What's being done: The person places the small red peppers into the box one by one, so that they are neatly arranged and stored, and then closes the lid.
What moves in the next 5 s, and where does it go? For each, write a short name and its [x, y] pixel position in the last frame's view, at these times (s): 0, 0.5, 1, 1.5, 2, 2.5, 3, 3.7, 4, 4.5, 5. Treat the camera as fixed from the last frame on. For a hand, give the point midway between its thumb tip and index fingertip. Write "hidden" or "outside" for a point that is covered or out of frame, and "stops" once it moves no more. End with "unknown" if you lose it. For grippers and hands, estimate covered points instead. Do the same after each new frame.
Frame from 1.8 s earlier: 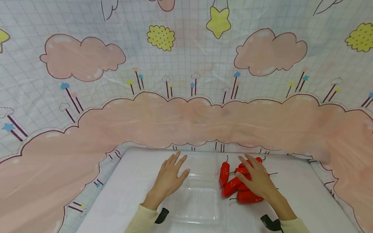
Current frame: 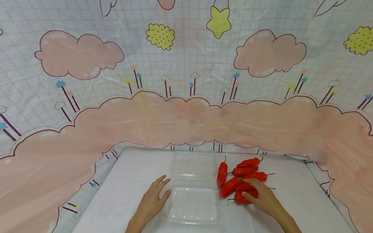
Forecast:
small red pepper: [247, 197] [247, 197] [247, 197] [247, 197] [246, 198] [248, 195] [248, 189] [237, 185] [233, 186] [225, 187] [216, 187]
right hand: [238, 187] [240, 192] [241, 196] [241, 198] [241, 199] [243, 196] [242, 189] [230, 185] [227, 185] [220, 186] [210, 187]

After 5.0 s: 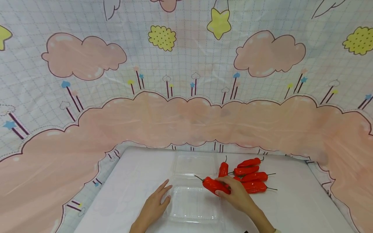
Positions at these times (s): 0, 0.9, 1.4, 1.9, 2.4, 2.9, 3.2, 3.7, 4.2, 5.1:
small red pepper: [216, 186] [200, 193] [196, 201] [194, 208] [196, 212] stops
right hand: [211, 186] [196, 192] [192, 201] [189, 208] [190, 211] [190, 209] [189, 204] [195, 195] [206, 188] [231, 181]

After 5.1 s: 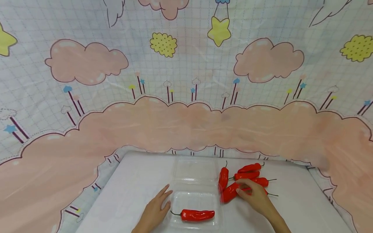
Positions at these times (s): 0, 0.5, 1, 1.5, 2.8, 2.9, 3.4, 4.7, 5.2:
right hand: [232, 186] [239, 185] [246, 185] [251, 185] [255, 191] [256, 192] [257, 194] [260, 192] [259, 187]

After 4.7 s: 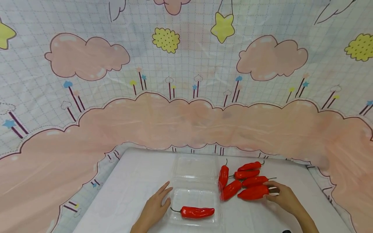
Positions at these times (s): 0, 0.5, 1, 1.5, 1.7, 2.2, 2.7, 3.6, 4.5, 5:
small red pepper: [254, 192] [256, 190] [256, 188] [254, 186] [252, 185] [247, 185] [241, 183] [229, 183] [213, 187] [208, 191]
right hand: [260, 190] [259, 186] [256, 181] [254, 177] [252, 177] [247, 175] [240, 174] [228, 171] [208, 178] [201, 182]

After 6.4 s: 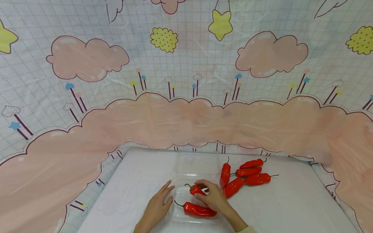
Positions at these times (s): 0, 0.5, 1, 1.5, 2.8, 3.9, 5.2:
right hand: [190, 189] [187, 193] [186, 197] [185, 198] [199, 179] [218, 178] [239, 178]

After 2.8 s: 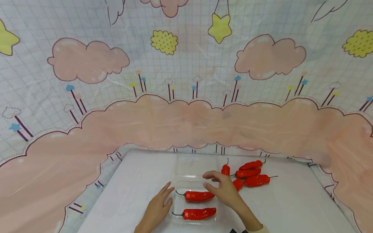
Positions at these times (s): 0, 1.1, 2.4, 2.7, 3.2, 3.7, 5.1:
right hand: [199, 180] [217, 179] [238, 179] [243, 180] [251, 180] [256, 179] [260, 174]

